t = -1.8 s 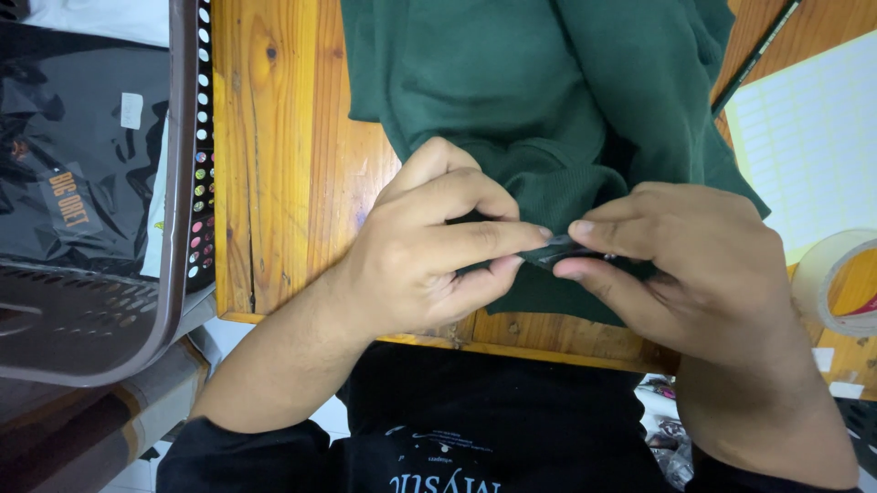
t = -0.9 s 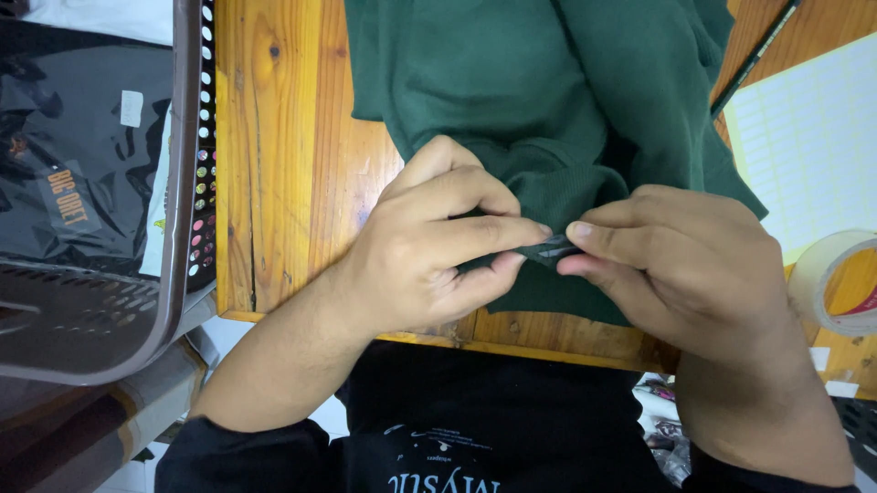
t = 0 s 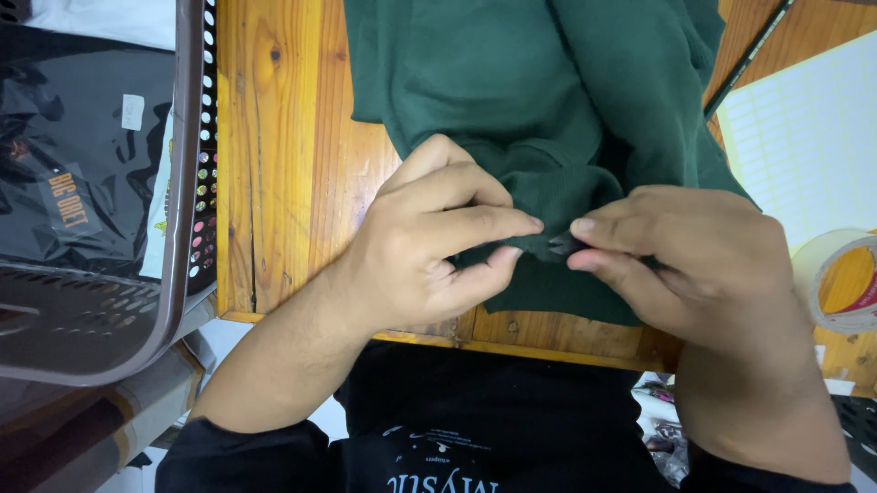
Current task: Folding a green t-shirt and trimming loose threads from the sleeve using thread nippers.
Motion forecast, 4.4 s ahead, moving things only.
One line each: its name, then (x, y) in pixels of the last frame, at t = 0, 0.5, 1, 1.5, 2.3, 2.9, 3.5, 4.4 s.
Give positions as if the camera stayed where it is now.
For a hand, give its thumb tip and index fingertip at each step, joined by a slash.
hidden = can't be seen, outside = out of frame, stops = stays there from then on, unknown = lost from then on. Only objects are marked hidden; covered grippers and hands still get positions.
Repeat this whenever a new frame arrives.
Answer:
green t-shirt: (545, 137) (547, 139) (545, 141) (541, 142) (534, 142) (534, 128) (537, 111) (545, 109)
black thread nippers: (569, 245) (564, 248) (556, 248) (631, 243) (638, 197) (653, 217) (654, 211) (654, 232)
left hand: (525, 233)/(536, 231) (528, 238)/(537, 230) (528, 238)/(537, 230) (535, 243)/(537, 223) (510, 235)/(522, 205) (512, 237)/(528, 225) (524, 230)/(527, 219) (521, 234)/(524, 226)
right hand: (570, 260)/(583, 235) (562, 267)/(579, 238) (552, 265)/(569, 242) (544, 298)/(574, 218) (586, 194)/(580, 190) (590, 205)/(584, 198) (588, 208)/(582, 202) (616, 249)/(616, 193)

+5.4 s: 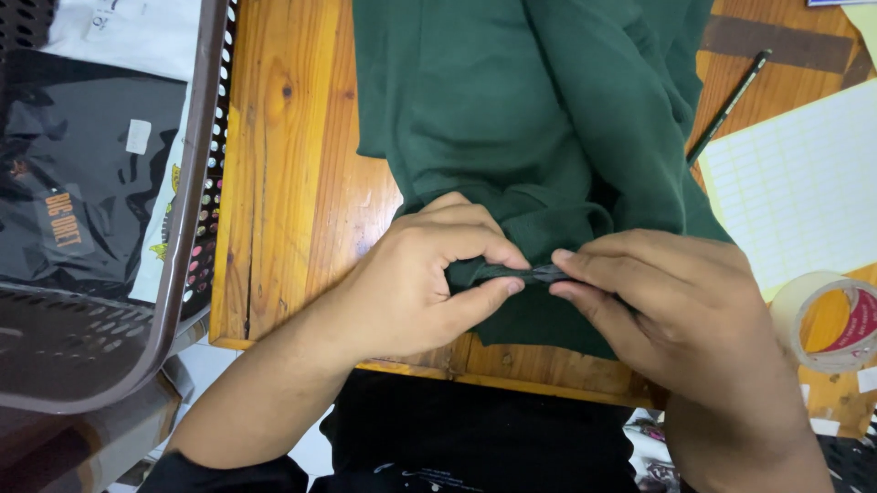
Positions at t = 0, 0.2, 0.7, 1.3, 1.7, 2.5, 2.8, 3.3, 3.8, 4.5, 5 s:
green t-shirt: (537, 162) (537, 166) (535, 170) (534, 177) (538, 178) (532, 177) (534, 176) (532, 176) (531, 181) stops
black thread nippers: (555, 274) (548, 273) (555, 284) (563, 278) (555, 277) (582, 273) (575, 278) (561, 276) (545, 279) (538, 283) (536, 283)
right hand: (553, 288)/(564, 265) (548, 287)/(560, 263) (539, 304)/(548, 266) (553, 296)/(559, 264) (544, 292)/(554, 265) (551, 291)/(565, 263) (552, 290)/(568, 259) (548, 287)/(561, 263) (540, 294)/(554, 270) (533, 294)/(546, 277) (532, 293)/(548, 280)

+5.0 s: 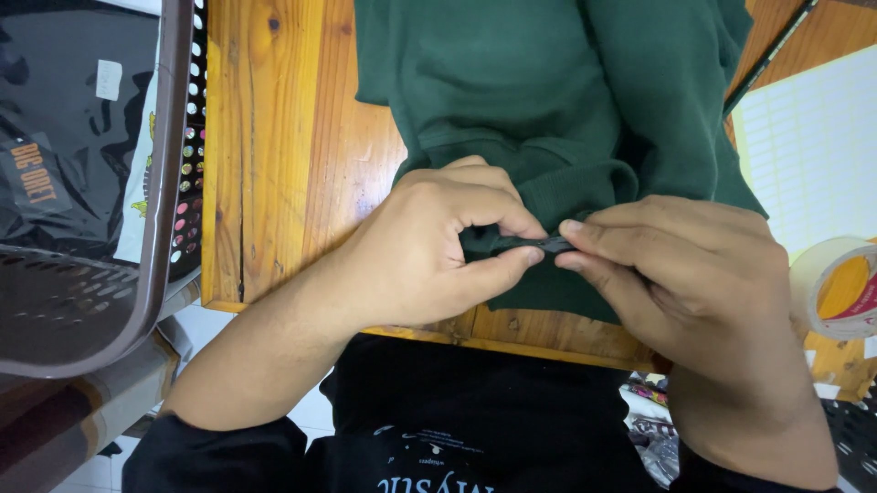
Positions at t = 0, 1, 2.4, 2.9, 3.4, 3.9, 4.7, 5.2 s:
green t-shirt: (559, 131) (561, 132) (556, 136) (560, 134) (571, 137) stops
black thread nippers: (559, 245) (553, 245) (694, 199) (677, 224) (680, 223) (684, 218) (631, 245) (625, 243)
left hand: (538, 250)/(541, 249) (536, 250)/(538, 253) (479, 230)/(526, 198) (531, 259)/(552, 199) (565, 230)/(576, 206) (568, 224)/(566, 215) (565, 238)/(572, 219) (564, 237)/(573, 222)
right hand: (554, 256)/(574, 242) (547, 254)/(568, 241) (622, 204)/(624, 200) (602, 218)/(599, 216) (589, 216)/(599, 210) (636, 226)/(641, 173) (584, 252)/(606, 220) (575, 254)/(601, 221)

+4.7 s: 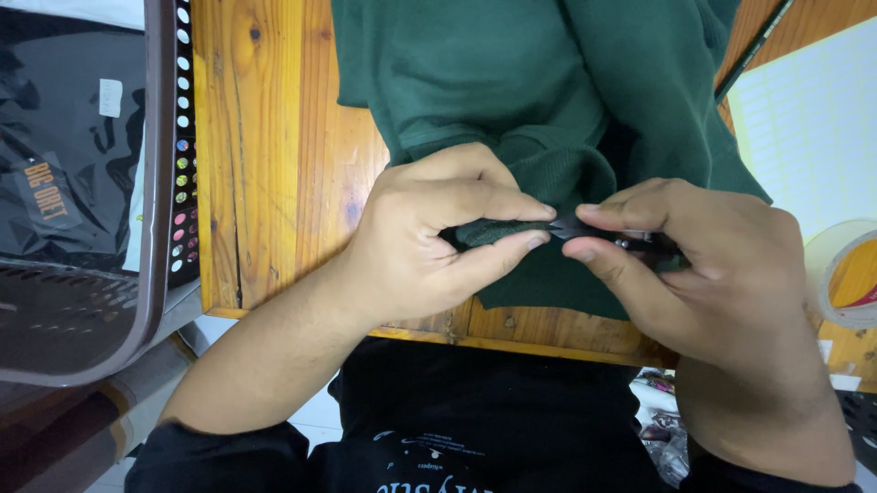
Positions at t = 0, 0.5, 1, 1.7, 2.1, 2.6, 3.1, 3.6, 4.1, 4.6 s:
black thread nippers: (617, 237) (609, 235) (613, 233) (636, 230) (613, 245) (581, 221) (577, 231) (571, 235) (566, 237) (565, 241)
left hand: (542, 233)/(547, 213) (540, 232)/(547, 216) (540, 232)/(546, 215) (524, 215)/(536, 216) (501, 212)/(525, 213) (507, 233)/(513, 186) (524, 241)/(520, 189) (514, 242)/(522, 188) (510, 248)/(520, 187) (498, 248)/(515, 189)
right hand: (568, 246)/(590, 212) (559, 248)/(585, 214) (565, 242)/(588, 216) (581, 228)/(580, 214) (567, 262)/(574, 208) (548, 243)/(540, 178) (535, 243)/(557, 218) (527, 250)/(545, 225) (520, 249)/(540, 227) (530, 262)/(534, 226)

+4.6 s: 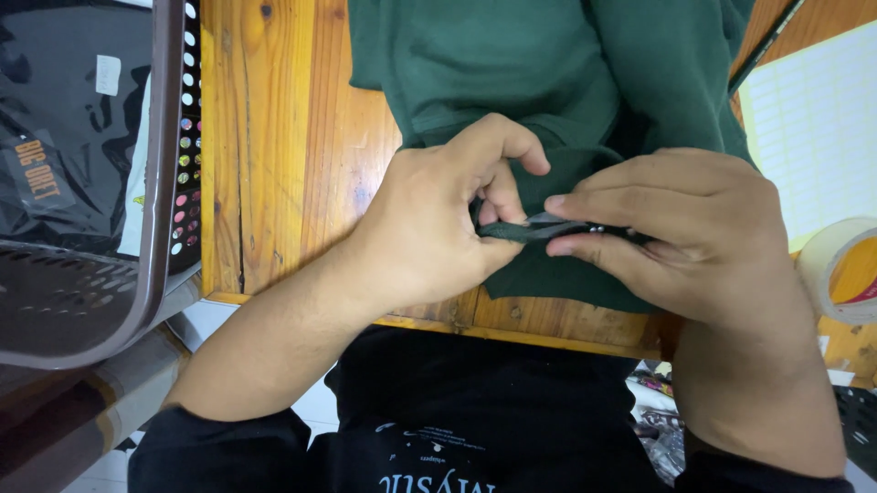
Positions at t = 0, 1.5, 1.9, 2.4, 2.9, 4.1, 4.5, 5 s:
black thread nippers: (582, 227) (631, 209) (643, 205) (663, 220) (598, 228) (580, 227) (577, 225) (693, 196)
left hand: (512, 235)/(533, 174) (342, 58)/outside (535, 217)/(518, 197) (552, 245)/(546, 225) (549, 218)/(537, 209) (555, 230)/(544, 218) (557, 229)/(542, 216) (555, 221)/(538, 202)
right hand: (545, 248)/(552, 212) (557, 212)/(571, 199) (559, 207)/(572, 190) (616, 261)/(626, 182) (597, 242)/(615, 205) (574, 237)/(594, 211) (570, 236)/(593, 213) (610, 213)/(646, 152)

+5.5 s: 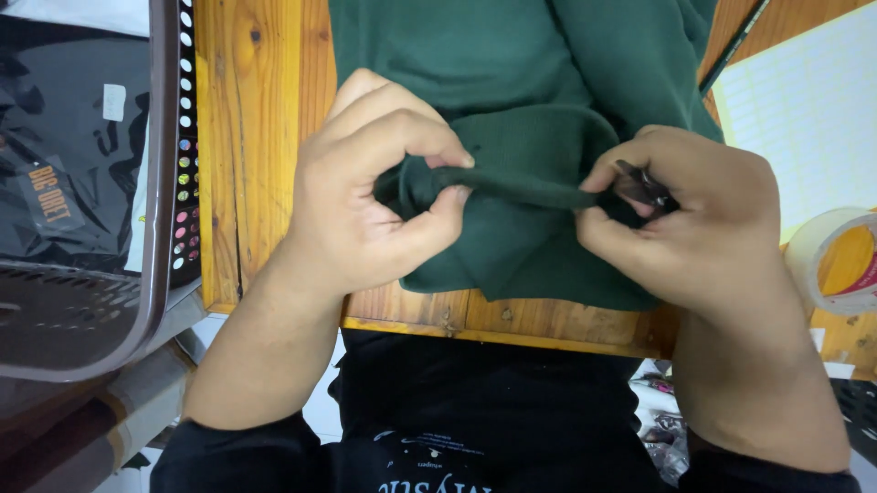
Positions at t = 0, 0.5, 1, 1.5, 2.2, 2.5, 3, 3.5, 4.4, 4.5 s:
green t-shirt: (532, 131) (532, 134) (523, 129) (515, 122) (522, 129) stops
black thread nippers: (647, 188) (661, 174) (670, 138) (709, 209) (659, 179) (640, 205) (597, 242) (620, 234) (628, 218) (631, 216)
left hand: (461, 176)/(457, 172) (460, 176)/(457, 172) (423, 208)/(382, 197) (438, 156)/(443, 166) (476, 219)/(473, 180) (457, 230)/(480, 214) (471, 213)/(494, 227) (464, 211)/(481, 228) (507, 237)/(496, 201) (498, 228)/(495, 201)
right hand: (596, 204)/(588, 194) (608, 194)/(605, 181) (632, 158)/(628, 144) (570, 221)/(637, 155) (587, 158)/(592, 146) (588, 203)/(581, 194) (517, 242)/(551, 202) (531, 226)/(555, 190) (552, 193)/(563, 187) (550, 193)/(564, 187)

